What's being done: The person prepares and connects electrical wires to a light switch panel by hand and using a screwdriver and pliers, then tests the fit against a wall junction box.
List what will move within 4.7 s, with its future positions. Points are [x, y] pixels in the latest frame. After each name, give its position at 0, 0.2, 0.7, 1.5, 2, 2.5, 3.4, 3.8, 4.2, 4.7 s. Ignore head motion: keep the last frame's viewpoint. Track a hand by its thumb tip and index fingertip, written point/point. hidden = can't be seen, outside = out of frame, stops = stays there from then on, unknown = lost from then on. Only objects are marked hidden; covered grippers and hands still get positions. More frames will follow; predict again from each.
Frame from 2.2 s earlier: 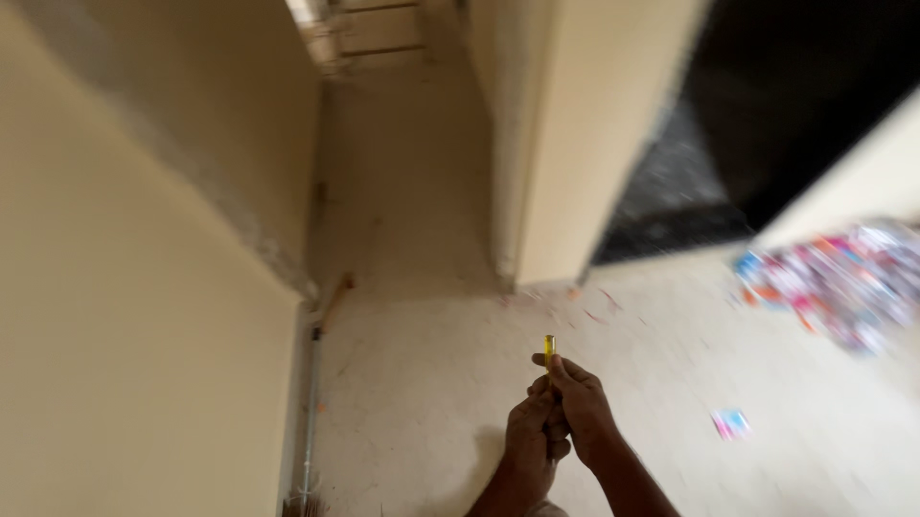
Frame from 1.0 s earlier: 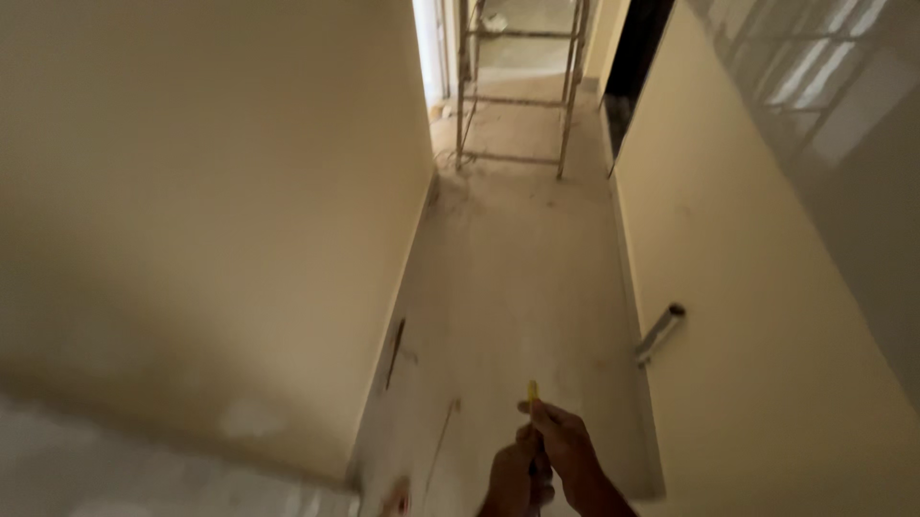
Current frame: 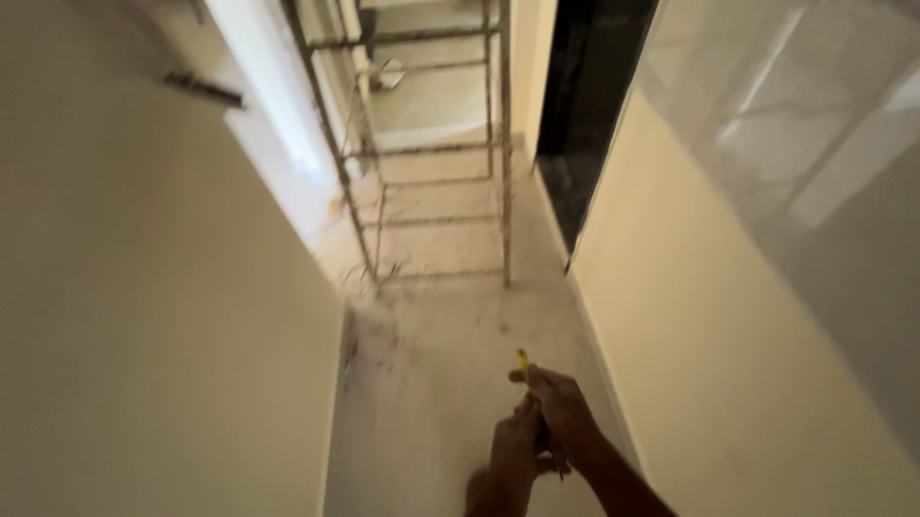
yellow screwdriver: [526, 373] [548, 279] [573, 146] [552, 43] [522, 75] [475, 1] outside [346, 8] [294, 16] [256, 64]
left hand: [534, 406]/[553, 421] [550, 301]/[566, 323] [575, 156]/[584, 166] [555, 40]/[560, 47] [516, 79]/[518, 88] outside/[492, 8] outside/[384, 5] [337, 2]/[339, 17] [286, 12]/[288, 23] [240, 72]/[250, 74]
right hand: [534, 370]/[516, 382] [554, 276]/[533, 288] [580, 136]/[561, 153] [554, 40]/[546, 42] [523, 73]/[516, 77] outside/[472, 6] outside outside/[344, 10] [293, 9]/[295, 20] [257, 49]/[256, 60]

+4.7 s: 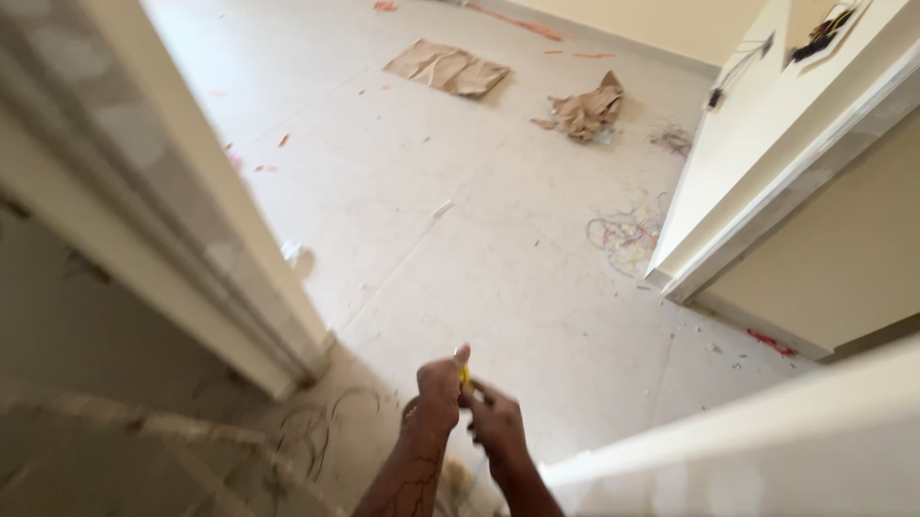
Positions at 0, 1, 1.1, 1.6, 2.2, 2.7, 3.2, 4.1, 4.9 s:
yellow screwdriver: [466, 382] [571, 175] [579, 161] [629, 116] [680, 78] [725, 63] [793, 38] [806, 15] outside
left hand: [467, 344]/[465, 364] [575, 151]/[572, 153] [583, 138]/[579, 141] [633, 96]/[629, 101] [689, 58]/[687, 65] [731, 50]/[730, 55] [817, 7]/[806, 21] [815, 16]/[804, 24] outside
right hand: [467, 388]/[464, 382] [584, 187]/[575, 197] [594, 169]/[585, 178] [640, 127]/[631, 137] [683, 85]/[676, 98] [721, 65]/[720, 76] [789, 32]/[794, 44] [814, 10]/[813, 21] outside

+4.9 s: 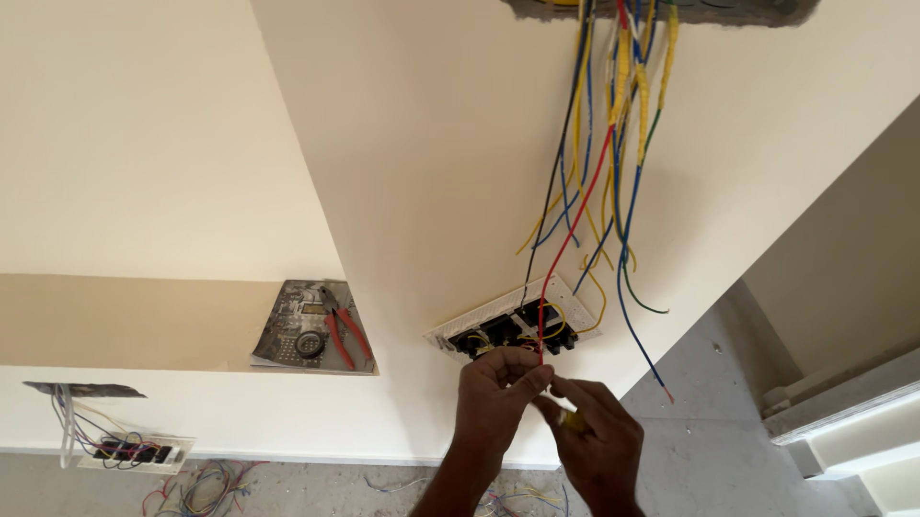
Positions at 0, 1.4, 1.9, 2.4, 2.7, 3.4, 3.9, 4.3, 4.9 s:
yellow screwdriver: [574, 424] [582, 397] [598, 412] [582, 401] [595, 414] [612, 416] [580, 405] [565, 401] [532, 412]
long red wire: [568, 237] [549, 232] [538, 242] [554, 245] [549, 247] [557, 248] [572, 251] [566, 237] [542, 237]
left hand: [545, 370]/[542, 363] [539, 374]/[534, 367] [532, 365]/[530, 361] [492, 359]/[498, 371] [473, 372]/[480, 389] [481, 370]/[455, 362] [472, 369]/[440, 358] [528, 360]/[527, 358] [505, 349]/[507, 354]
right hand: [542, 401]/[555, 374] [550, 378]/[548, 377] [552, 388]/[545, 381] [544, 383]/[540, 384] [560, 390]/[554, 390] [577, 386]/[567, 389] [548, 383]/[540, 386] [531, 382]/[524, 393] [514, 369]/[506, 389]

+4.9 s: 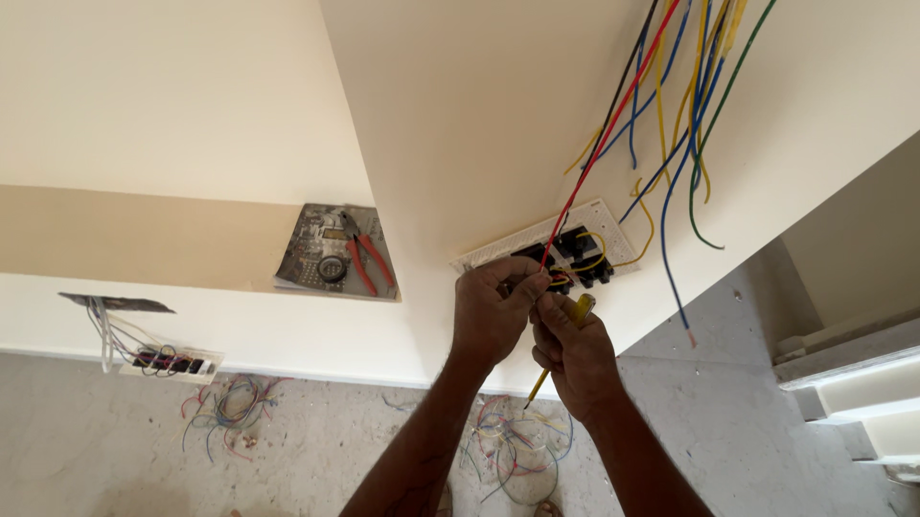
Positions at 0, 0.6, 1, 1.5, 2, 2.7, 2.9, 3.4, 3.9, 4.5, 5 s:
yellow screwdriver: [563, 340] [551, 328] [553, 324] [492, 378] [493, 423] [490, 437] [484, 430] outside outside [513, 511] [465, 421]
red-handled pliers: [359, 246] [359, 246] [359, 246] [359, 246] [359, 249] [379, 293] [420, 371] [534, 470] [522, 515] [553, 475] [557, 457]
long red wire: [598, 149] [579, 139] [586, 140] [599, 188] stops
left hand: [540, 276]/[541, 281] [521, 267]/[522, 269] [520, 275]/[523, 276] [443, 275]/[449, 275] [372, 280]/[357, 288] [377, 337]/[391, 354] [419, 419]/[429, 435] [472, 467]/[487, 457] [487, 501]/outside [508, 489]/[514, 503] [486, 404]/[487, 424]
right hand: [547, 297]/[538, 317] [513, 308]/[529, 291] [524, 303]/[527, 297] [471, 352]/[466, 349] [475, 410]/[478, 398] [475, 432]/[472, 431] [477, 410]/[460, 422] [500, 476]/[502, 452] outside [530, 474]/[535, 479] [558, 457]/[536, 450]

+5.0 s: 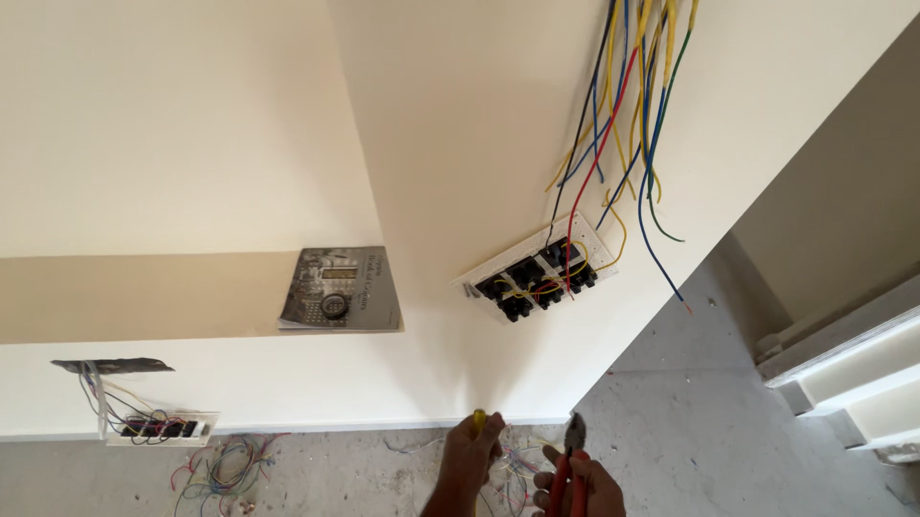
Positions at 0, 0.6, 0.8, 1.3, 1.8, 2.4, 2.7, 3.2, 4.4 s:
yellow screwdriver: [480, 437] [478, 472] [482, 467] [475, 456] [476, 499] [488, 489] [485, 491] [457, 456] [413, 377]
red-handled pliers: [571, 462] [560, 485] [560, 485] [562, 456] [531, 479] [540, 468] [531, 443] [523, 470] [547, 389]
short red wire piece: hidden hidden hidden hidden hidden [505, 475] [507, 471] [481, 431] [515, 380]
left hand: [498, 416]/[501, 437] [493, 441]/[495, 429] [496, 439]/[497, 437] [481, 413]/[488, 431] [486, 482]/[483, 489] [494, 472]/[495, 475] [493, 495]/[492, 495] [469, 418]/[480, 417] [394, 347]/[404, 346]
right hand: [572, 461]/[550, 460] [545, 515]/[547, 484] [547, 513]/[543, 490] [551, 479]/[547, 468] [525, 499]/[525, 498] [530, 479]/[531, 477] [520, 460]/[517, 456] [510, 497]/[512, 475] [538, 412]/[537, 399]

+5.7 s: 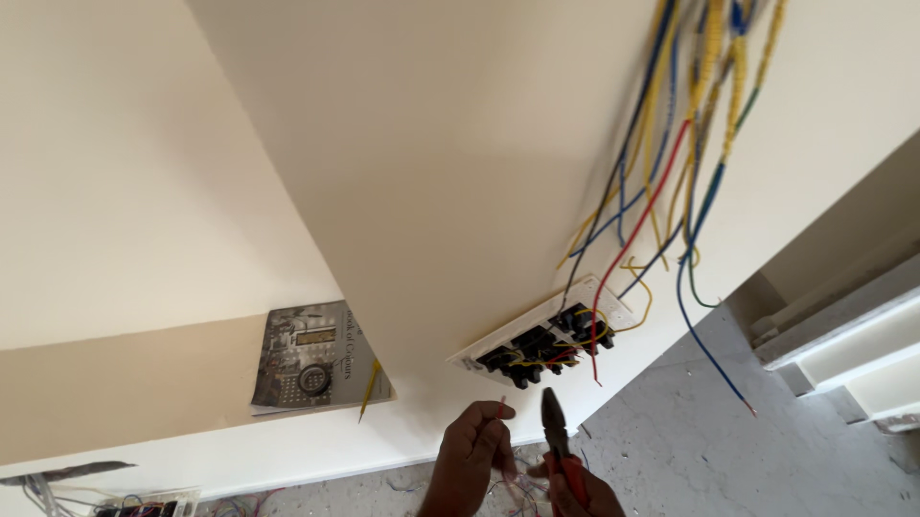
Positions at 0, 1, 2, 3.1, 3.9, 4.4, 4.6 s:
red-handled pliers: [562, 457] [580, 461] [582, 450] [584, 447] [582, 450] [586, 456] [586, 456]
short red wire piece: [505, 427] [558, 426] [561, 405] [562, 402] [557, 406] [561, 416] [560, 415]
left hand: [499, 422]/[513, 422] [554, 436]/[557, 434] [566, 408]/[563, 418] [565, 406]/[558, 416] [563, 408]/[554, 417] [549, 418]/[556, 424] [548, 421]/[554, 426]
right hand: [555, 474]/[546, 465] [582, 480]/[589, 445] [578, 476]/[569, 468] [579, 463]/[578, 465] [576, 467]/[578, 473] [580, 475]/[585, 486] [576, 475]/[576, 490]

